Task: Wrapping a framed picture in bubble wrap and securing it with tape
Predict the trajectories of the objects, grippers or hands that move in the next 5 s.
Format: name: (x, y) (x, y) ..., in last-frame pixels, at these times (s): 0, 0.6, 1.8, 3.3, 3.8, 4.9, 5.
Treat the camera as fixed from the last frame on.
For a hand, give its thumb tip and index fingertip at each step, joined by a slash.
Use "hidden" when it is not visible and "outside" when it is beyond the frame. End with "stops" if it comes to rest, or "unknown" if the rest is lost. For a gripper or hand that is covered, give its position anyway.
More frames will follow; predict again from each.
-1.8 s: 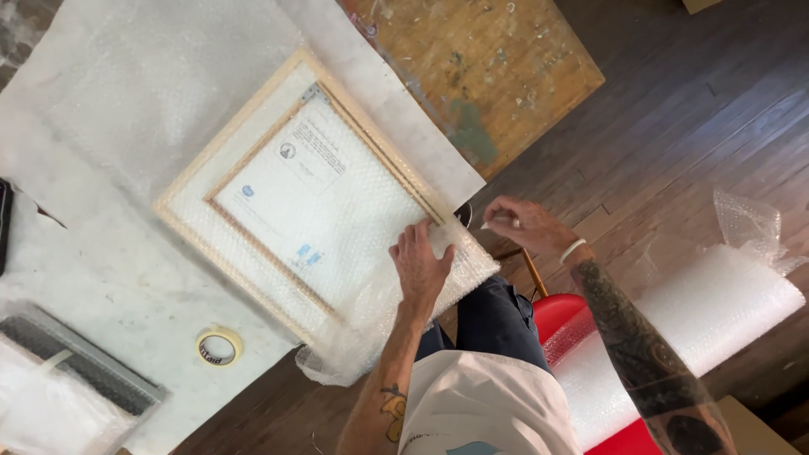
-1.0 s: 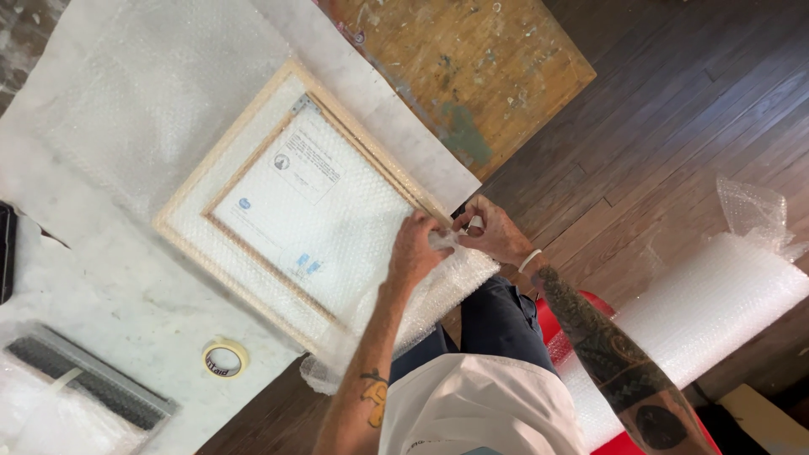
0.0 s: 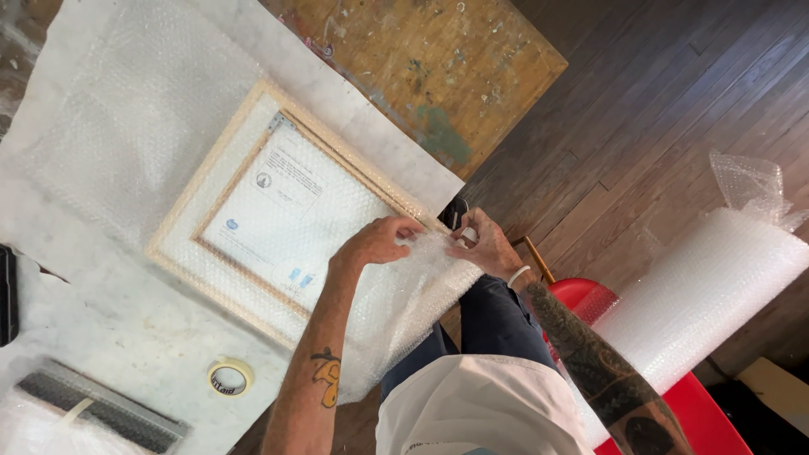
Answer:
strip of masking tape: (466, 235) (463, 233) (460, 228) (422, 223) hidden (433, 221) (435, 218)
left hand: (411, 246)/(423, 230) (397, 208)/(394, 219) (429, 234)/(430, 228) (423, 244)/(413, 200) (425, 242)/(418, 203) (424, 237)/(424, 236) (424, 236)/(426, 234)
right hand: (444, 252)/(462, 230) (442, 249)/(459, 229) (438, 240)/(455, 222) (429, 234)/(426, 216) (427, 225)/(431, 203) (425, 235)/(428, 208) (424, 237)/(430, 207)

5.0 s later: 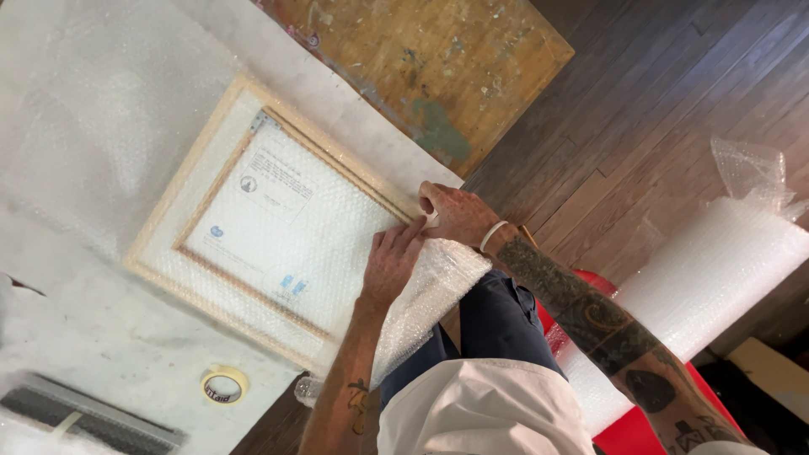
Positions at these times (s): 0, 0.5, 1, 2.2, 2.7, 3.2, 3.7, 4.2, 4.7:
framed picture in bubble wrap: (300, 240) (335, 222) (354, 214) (355, 232) (350, 237) (349, 234) (333, 233) (290, 251) (325, 235)
strip of masking tape: (431, 220) (439, 222) (432, 226) (432, 238) (427, 247) (425, 249) (428, 240) hidden hidden
left hand: (420, 240)/(423, 238) (427, 241)/(425, 241) (429, 239)/(427, 239) (437, 256)/(423, 232) (426, 264)/(430, 232) (427, 265)/(431, 234) (424, 260)/(427, 226) (425, 255)/(422, 221) (360, 410)/(320, 422)
right hand: (420, 241)/(426, 208) (433, 227)/(440, 207) (438, 212)/(442, 204) (437, 227)/(438, 222) (427, 238)/(425, 234) (424, 250)/(413, 237) (436, 241)/(431, 246) (437, 228)/(443, 226) (449, 205)/(453, 206)

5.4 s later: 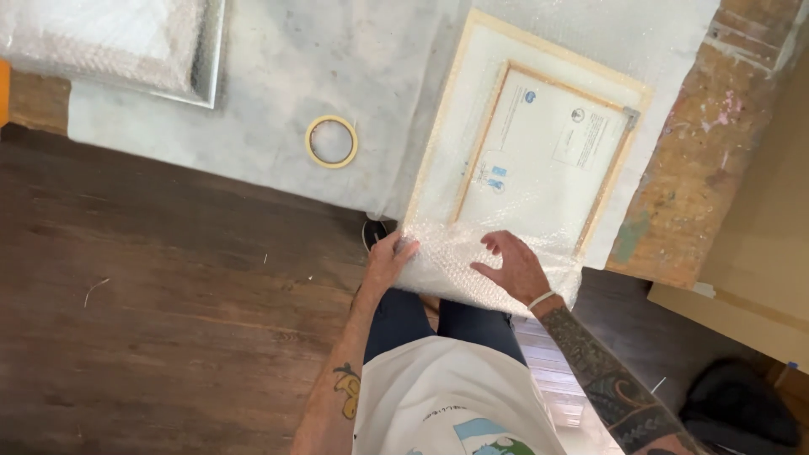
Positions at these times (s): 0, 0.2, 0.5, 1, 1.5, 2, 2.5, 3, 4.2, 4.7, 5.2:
framed picture in bubble wrap: (525, 171) (521, 171) (521, 171) (521, 159) (511, 162) (504, 162) (497, 163) (480, 166) stops
roll of masking tape: (331, 142) (331, 142) (331, 142) (331, 142) (331, 142) (331, 142) (331, 142) (331, 142) (320, 187) (315, 180) (286, 149)
strip of masking tape: hidden hidden hidden hidden hidden hidden hidden hidden (343, 146) (328, 166) (386, 139)
left hand: (422, 245)/(411, 244) (421, 246)/(410, 245) (414, 245)/(406, 243) (418, 240)/(407, 240) (420, 238)/(405, 237) (419, 233)/(403, 230) (412, 225)/(399, 227) (411, 214)/(388, 212) (327, 185)/(329, 182) (320, 172)/(320, 175) (316, 146)/(313, 133)
right hand: (473, 271)/(482, 247) (479, 268)/(485, 260) (485, 257)/(487, 251) (431, 253)/(436, 202) (423, 236)/(432, 226) (419, 230)/(423, 218) (407, 198)/(415, 190) (372, 138)/(356, 121) (349, 145)/(361, 110) (329, 172)/(323, 167) (381, 154)/(380, 134)

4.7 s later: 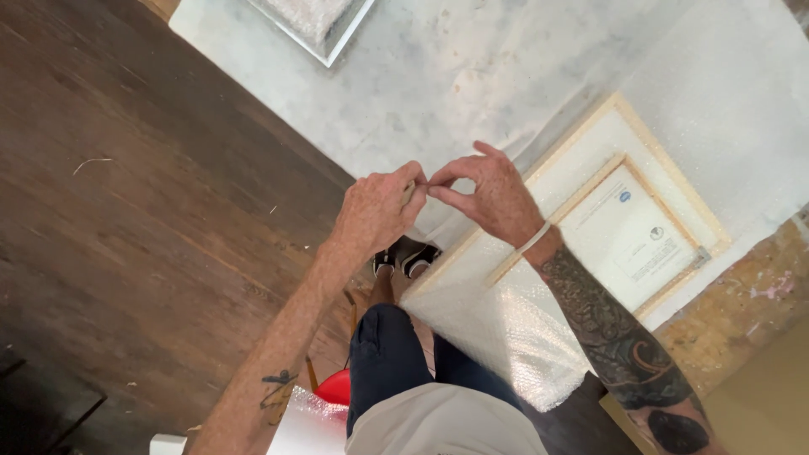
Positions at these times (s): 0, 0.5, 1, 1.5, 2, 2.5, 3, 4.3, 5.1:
framed picture in bubble wrap: (566, 253) (566, 253) (566, 253) (595, 257) (597, 255) (602, 257) (617, 257) (588, 256) (594, 255)
roll of masking tape: (410, 192) (383, 140) (398, 138) stops
strip of masking tape: (432, 187) (516, 197) (618, 326) (629, 342) (563, 295) (525, 279) (529, 273) (539, 265) (493, 258)
left hand: (424, 189)/(419, 191) (414, 151)/(417, 138) (448, 218)/(439, 161) (455, 324)/(477, 294) (470, 286)/(467, 275) (471, 292)/(472, 278) (477, 272)/(471, 262) (456, 272)/(450, 267) (461, 269)/(466, 240)
right hand: (430, 192)/(427, 185) (502, 208)/(513, 189) (603, 333)/(621, 318) (594, 350)/(620, 326) (522, 321)/(551, 280) (504, 296)/(523, 265) (503, 293)/(528, 262) (510, 281)/(533, 251) (476, 272)/(492, 241)

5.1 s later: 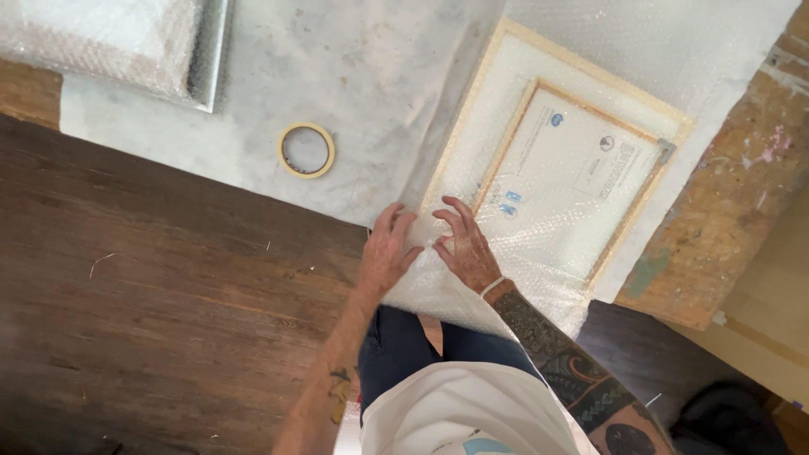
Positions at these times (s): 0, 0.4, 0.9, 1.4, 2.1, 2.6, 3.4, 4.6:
framed picture in bubble wrap: (533, 193) (535, 189) (528, 194) (526, 201) (515, 208) (515, 207) (501, 215) (510, 214)
strip of masking tape: (444, 230) (448, 235) (535, 208) (466, 223) (441, 217) (425, 232) (398, 256) (407, 252)
left hand: (420, 250)/(413, 222) (421, 247)/(408, 242) (424, 244)/(405, 256) (423, 244)/(410, 241) (415, 245)/(408, 234) (418, 247)/(410, 241) (425, 259)/(416, 252) (427, 259)/(415, 251)
right hand: (434, 248)/(434, 215) (435, 248)/(438, 210) (513, 221)/(534, 184) (471, 233)/(465, 207) (435, 226)/(431, 212) (434, 247)/(414, 217) (416, 268)/(381, 243) (425, 263)/(389, 241)

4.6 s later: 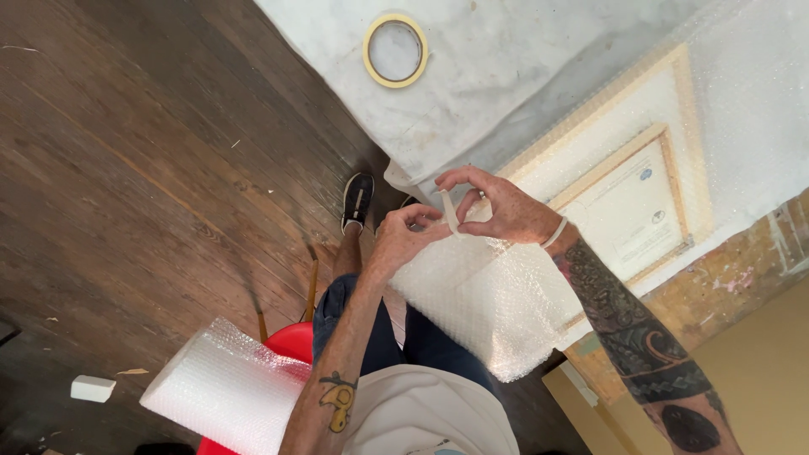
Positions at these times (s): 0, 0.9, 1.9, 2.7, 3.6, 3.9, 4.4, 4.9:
framed picture in bubble wrap: (559, 224) (555, 223) (555, 221) (552, 217) (567, 219) (572, 226) (565, 213) (533, 211)
right hand: (460, 231)/(437, 189) (461, 227)/(434, 184) (440, 213)/(434, 199) (446, 219)/(443, 212) (419, 194)/(434, 205) (428, 197)/(434, 186) (578, 103)/(567, 95) (451, 172)/(450, 163)

